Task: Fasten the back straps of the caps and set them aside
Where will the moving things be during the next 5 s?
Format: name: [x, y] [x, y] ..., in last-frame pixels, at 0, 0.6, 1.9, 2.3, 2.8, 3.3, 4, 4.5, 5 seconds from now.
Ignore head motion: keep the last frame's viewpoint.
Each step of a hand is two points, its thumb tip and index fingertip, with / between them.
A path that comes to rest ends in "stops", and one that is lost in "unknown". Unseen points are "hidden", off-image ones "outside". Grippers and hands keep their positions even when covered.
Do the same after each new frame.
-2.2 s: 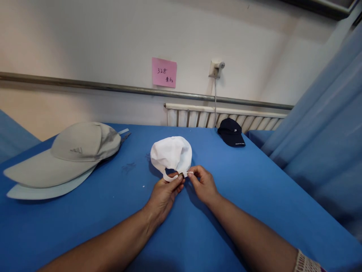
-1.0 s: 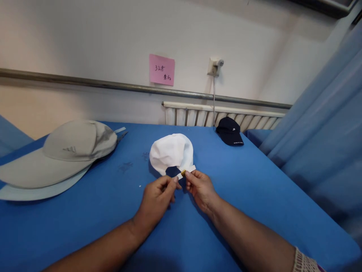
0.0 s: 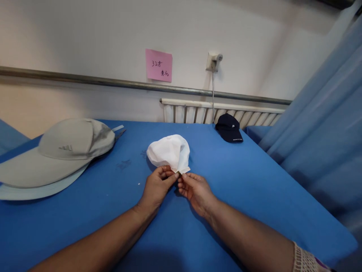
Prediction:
white CK cap: [169, 152] [169, 153] [169, 153] [169, 153] [168, 154] [180, 151] [181, 151] [181, 169] [181, 177]
left hand: [181, 174]/[173, 170] [181, 176]/[174, 172] [182, 176]/[177, 175] [182, 176]/[176, 176] [182, 177]/[176, 170] [165, 168]/[165, 161] [167, 160]/[168, 157] [188, 195]/[194, 194] [184, 188]/[178, 162]
right hand: [182, 174]/[182, 178] [185, 171]/[187, 175] [179, 178]/[187, 174] [180, 178]/[188, 175] [180, 177]/[187, 174] [204, 165]/[207, 160] [201, 159]/[201, 158] [210, 155]/[212, 154] [201, 163]/[200, 159]

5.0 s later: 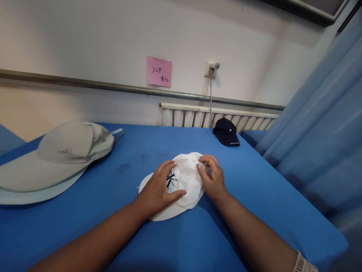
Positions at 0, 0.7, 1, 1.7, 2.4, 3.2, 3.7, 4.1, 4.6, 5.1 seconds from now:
white CK cap: [181, 180] [181, 183] [182, 181] [181, 192] [175, 187] [174, 187] [176, 186] [180, 180] [181, 185] [178, 198]
left hand: [183, 191]/[177, 165] [172, 181]/[170, 182] [171, 176]/[169, 181] [183, 180]/[179, 166] [171, 163]/[169, 166] [172, 164]/[170, 167] [171, 165]/[169, 169] [170, 165]/[168, 161] [165, 162]/[161, 166] [160, 172]/[156, 174]
right hand: [200, 166]/[199, 162] [200, 167]/[201, 169] [205, 162]/[206, 166] [199, 165]/[199, 169] [201, 167]/[201, 165] [182, 178]/[186, 179] [194, 174]/[191, 177] [199, 164]/[199, 167] [199, 164]/[200, 167] [200, 166]/[200, 172]

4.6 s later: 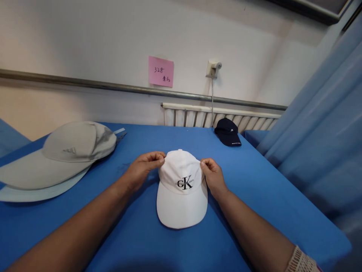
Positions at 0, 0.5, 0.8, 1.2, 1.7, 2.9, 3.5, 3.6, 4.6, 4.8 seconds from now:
white CK cap: [182, 184] [180, 197] [173, 203] [173, 203] [173, 201] [194, 198] stops
left hand: [166, 161]/[163, 166] [162, 171]/[158, 173] [156, 174]/[151, 177] [162, 171]/[157, 174] [162, 170]/[158, 174] [166, 170]/[165, 165] [172, 180]/[176, 175] [174, 179]/[176, 178] [168, 171]/[168, 170] [172, 176]/[169, 170]
right hand: [201, 163]/[202, 167] [202, 166]/[202, 171] [197, 172]/[194, 164] [195, 170]/[192, 170] [190, 175]/[192, 176] [203, 164]/[205, 166] stops

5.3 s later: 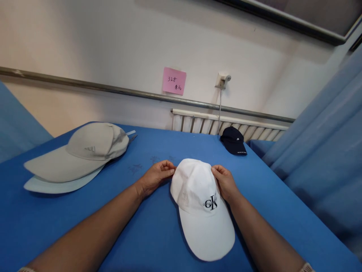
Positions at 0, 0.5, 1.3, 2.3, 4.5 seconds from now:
white CK cap: [201, 202] [203, 203] [201, 198] [202, 185] [258, 163]
left hand: [176, 171]/[172, 170] [179, 186]/[177, 183] [176, 175]/[174, 172] [179, 189]/[178, 188] [182, 189]/[179, 189]
right hand: [211, 169]/[212, 172] [211, 169]/[212, 173] [214, 167]/[215, 170] [226, 217]/[223, 219] [280, 183]/[276, 183]

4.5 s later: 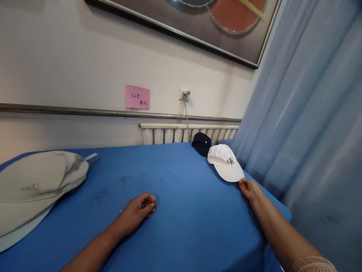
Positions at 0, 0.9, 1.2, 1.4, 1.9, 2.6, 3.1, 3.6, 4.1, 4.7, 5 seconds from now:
beige cap: [35, 186] [35, 186] [35, 186] [35, 186] [35, 186] [35, 186] [35, 186] [42, 184] [97, 172] [158, 209] [169, 194]
left hand: [158, 204]/[155, 205] [158, 204]/[156, 206] [158, 204]/[156, 205] [158, 204]/[156, 206] [157, 204]/[156, 205] [150, 205]/[152, 205] [6, 202]/outside [24, 198]/outside [76, 181]/[72, 180] [134, 179]/[129, 179] [141, 176]/[143, 174]
right hand: [242, 173]/[240, 174] [242, 175]/[242, 176] [243, 177]/[242, 177] [241, 180]/[243, 178] [240, 181]/[242, 179] [201, 185]/[202, 179] [172, 205]/[168, 201] [171, 210]/[166, 207] [169, 203]/[167, 199] [177, 181]/[171, 184] [183, 175]/[184, 174]

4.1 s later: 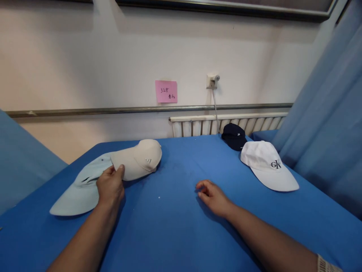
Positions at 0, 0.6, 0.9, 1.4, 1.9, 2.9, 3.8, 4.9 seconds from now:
beige cap: [137, 160] [190, 200] [199, 185] [194, 167] [193, 169] stops
left hand: [125, 165]/[123, 164] [167, 167]/[163, 167] [173, 164]/[174, 162] [179, 166]/[175, 161] [175, 174]/[173, 173] [173, 203]/[171, 205] [187, 206]/[189, 206] [187, 195]/[186, 198]
right hand: [200, 193]/[197, 189] [207, 174]/[202, 176] [213, 167]/[213, 166] [209, 169]/[212, 164] [213, 173]/[214, 170] [201, 193]/[201, 189] [210, 193]/[208, 191] [208, 192]/[205, 188]

